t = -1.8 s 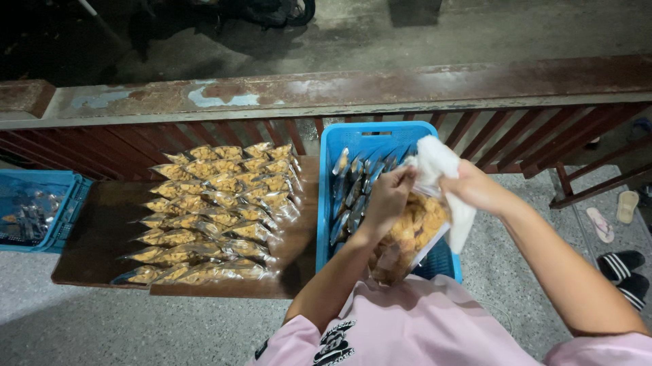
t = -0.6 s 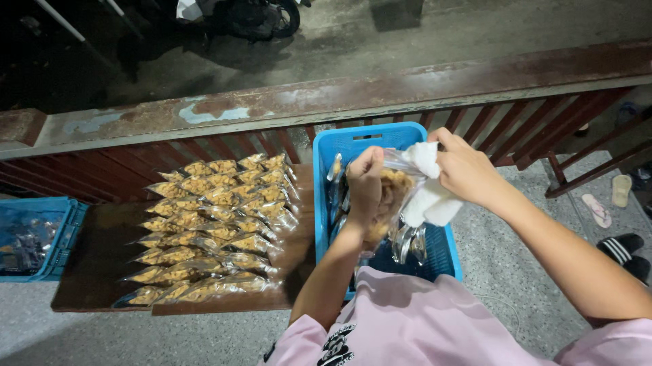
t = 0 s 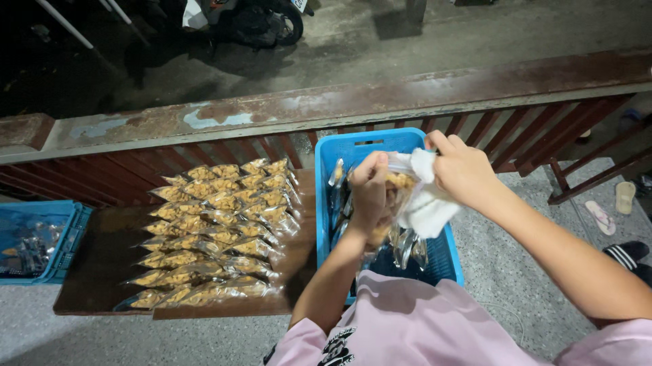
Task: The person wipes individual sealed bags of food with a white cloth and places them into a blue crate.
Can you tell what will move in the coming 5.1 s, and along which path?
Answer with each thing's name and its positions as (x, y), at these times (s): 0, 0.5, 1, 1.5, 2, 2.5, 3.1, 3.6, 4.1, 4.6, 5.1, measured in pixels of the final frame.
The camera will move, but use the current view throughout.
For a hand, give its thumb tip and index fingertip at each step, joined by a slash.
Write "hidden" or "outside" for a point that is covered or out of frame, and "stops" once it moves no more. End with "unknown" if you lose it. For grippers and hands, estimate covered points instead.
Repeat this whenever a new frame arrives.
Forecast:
white cloth: (428, 198) (429, 191) (414, 203) (420, 204) (421, 204) (413, 212) (419, 201) (407, 156) (397, 169) (388, 197) (395, 196)
clear and silver snack bag: (392, 201) (390, 230) (378, 235) (387, 237) (387, 211) (389, 193) (390, 198) (396, 192) (377, 174) (361, 147) (369, 147)
left hand: (383, 155)/(396, 157) (396, 163)/(396, 169) (399, 167)/(394, 166) (400, 171)/(393, 172) (377, 158)/(381, 168) (360, 136)/(370, 135) (388, 168)/(385, 155) (376, 194)/(391, 153) (385, 178)/(392, 168) (360, 145)/(362, 146) (359, 143)/(367, 147)
right hand: (441, 171)/(438, 165) (430, 187)/(420, 175) (426, 177)/(417, 164) (418, 176)/(413, 167) (438, 190)/(436, 183) (419, 199)/(410, 187) (426, 193)/(414, 178) (400, 136)/(419, 108) (384, 168)/(384, 138) (383, 210)/(383, 185) (393, 202)/(395, 173)

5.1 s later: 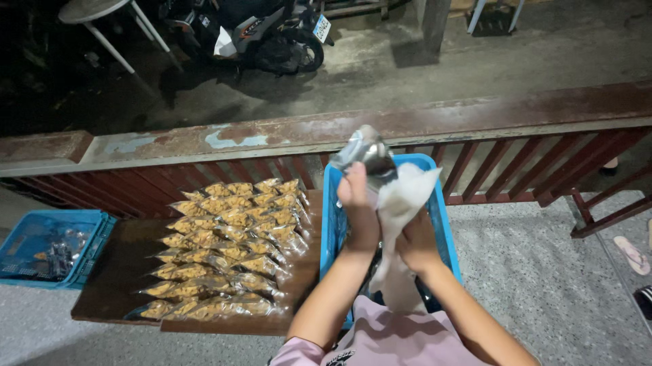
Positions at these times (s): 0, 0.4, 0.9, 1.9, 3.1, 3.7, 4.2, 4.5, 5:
white cloth: (400, 219) (411, 246) (406, 227) (416, 260) (420, 271) (420, 271) (420, 271) (424, 275) (411, 280)
clear and silver snack bag: (369, 171) (374, 177) (375, 178) (372, 184) (304, 246) (297, 249) (287, 255) stops
left hand: (358, 167)/(366, 171) (339, 155)/(354, 142) (343, 172)/(384, 159) (340, 174)/(372, 156) (267, 249)/(265, 236) (281, 245)/(274, 242) (279, 250)/(280, 250) (323, 253)/(326, 254) (355, 302)/(354, 304)
right hand: (393, 225)/(395, 196) (428, 216)/(427, 202) (406, 237)/(405, 208) (425, 243)/(431, 221) (308, 238)/(309, 234) (291, 236)/(292, 231) (296, 238)/(298, 232) (373, 267)/(383, 259) (428, 316)/(414, 294)

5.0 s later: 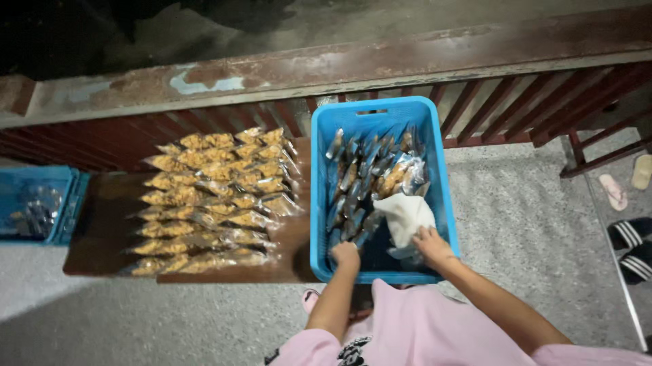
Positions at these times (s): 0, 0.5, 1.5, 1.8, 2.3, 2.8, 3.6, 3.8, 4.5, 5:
white cloth: (407, 222) (403, 207) (479, 178) (442, 185) (413, 196) (436, 199) (429, 197) (407, 195) (414, 163) (423, 199)
clear and silver snack bag: (351, 236) (367, 212) (386, 215) (384, 229) (382, 242) (399, 214) (390, 202) (386, 195) (374, 214) (373, 212)
left hand: (353, 246)/(352, 247) (350, 207)/(350, 207) (379, 154)/(378, 159) (390, 165)/(382, 158) (387, 162)/(392, 166) (388, 171)/(397, 168) (392, 171)/(397, 162) (378, 164)/(380, 156) (377, 159)/(380, 154) (368, 159)/(377, 154)
right hand: (425, 256)/(412, 236) (448, 189)/(439, 185) (461, 158)/(454, 138) (423, 168)/(430, 132) (413, 182)/(397, 165) (453, 193)/(438, 175) (405, 190)/(411, 143) (406, 188)/(404, 159) (407, 162)/(405, 148) (421, 182)/(413, 173)

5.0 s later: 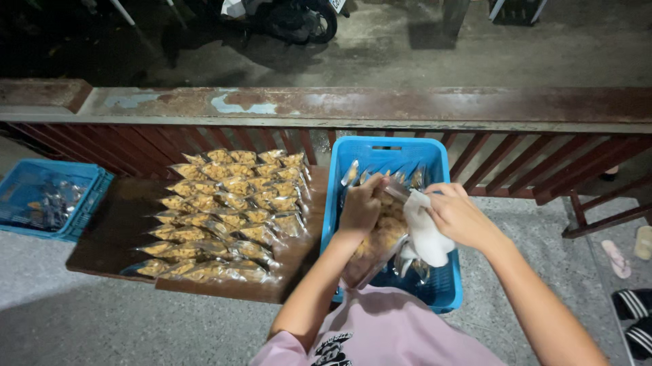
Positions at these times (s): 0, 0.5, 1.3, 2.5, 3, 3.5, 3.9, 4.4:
white cloth: (426, 232) (419, 213) (434, 201) (404, 184) (392, 224) (418, 207) (408, 202) (398, 216)
clear and silver snack bag: (381, 232) (374, 226) (408, 189) (387, 188) (360, 153) (372, 151) (391, 170) (386, 165)
left hand: (382, 183)/(390, 180) (384, 167)/(391, 166) (413, 190)/(397, 166) (402, 202)/(402, 174) (344, 165)/(357, 145) (339, 151)/(373, 133) (376, 202)/(391, 149) (384, 193)/(391, 151)
right hand: (428, 209)/(421, 200) (425, 196)/(419, 185) (440, 196)/(430, 194) (401, 197)/(441, 152) (395, 225)/(425, 189) (396, 245)/(401, 212) (389, 193)/(412, 161) (390, 212)/(424, 172)

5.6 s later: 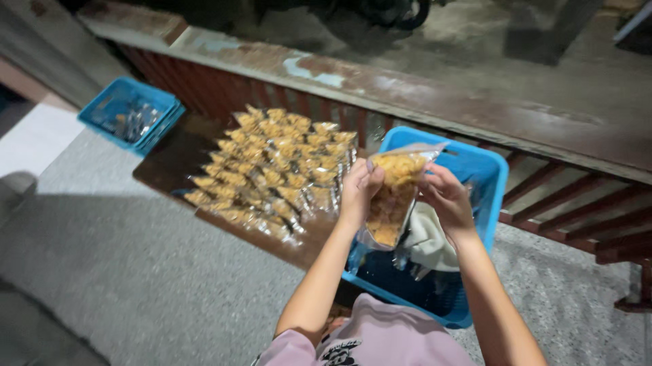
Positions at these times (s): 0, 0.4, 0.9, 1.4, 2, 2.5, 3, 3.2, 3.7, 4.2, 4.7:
white cloth: (430, 239) (430, 239) (430, 239) (430, 239) (435, 243) (453, 243) (479, 252) (473, 244) (477, 218) (458, 230) (452, 250)
clear and silver snack bag: (392, 195) (344, 200) (324, 223) (320, 218) (314, 215) stops
clear and silver snack bag: hidden hidden hidden hidden hidden hidden (437, 276) (428, 270) (418, 225) (406, 244) (406, 244)
left hand: (379, 168)/(381, 172) (317, 189)/(310, 180) (309, 207)/(310, 200) (309, 206)/(309, 199) (348, 218)/(348, 206) (433, 295)/(423, 283) (453, 292)/(457, 275) (442, 280)/(438, 277) (399, 202)/(411, 191) (408, 191)/(416, 181) (408, 185)/(398, 183)
right hand: (427, 184)/(422, 169) (356, 190)/(359, 189) (324, 214)/(327, 207) (316, 202)/(328, 194) (424, 272)/(424, 251) (486, 249)/(468, 250) (495, 266)/(498, 255) (491, 258)/(487, 253) (504, 203)/(504, 201) (456, 207)/(451, 203) (449, 215)/(447, 207)

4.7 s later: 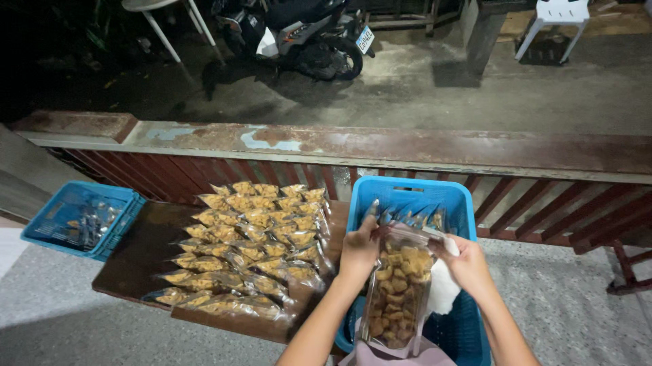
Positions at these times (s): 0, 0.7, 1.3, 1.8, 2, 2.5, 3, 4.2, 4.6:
white cloth: (443, 280) (465, 258) (450, 250) (444, 260) (444, 255) (450, 258) (448, 253) (450, 255) (464, 263)
clear and silver snack bag: (399, 288) (401, 285) (402, 288) (406, 286) (411, 287) stops
left hand: (386, 229)/(376, 229) (407, 226)/(397, 229) (411, 229)/(406, 225) (407, 229)/(408, 229) (406, 227)/(411, 231) (406, 224)/(410, 220) (410, 227)/(419, 225) (404, 225)/(414, 224) (404, 220)/(410, 220)
right hand: (431, 248)/(427, 241) (504, 223)/(478, 220) (456, 221)/(444, 223) (437, 240)/(436, 229) (432, 238)/(428, 229) (428, 234)/(424, 226) (433, 247)/(421, 229) (439, 244)/(427, 231) (465, 245)/(453, 233)

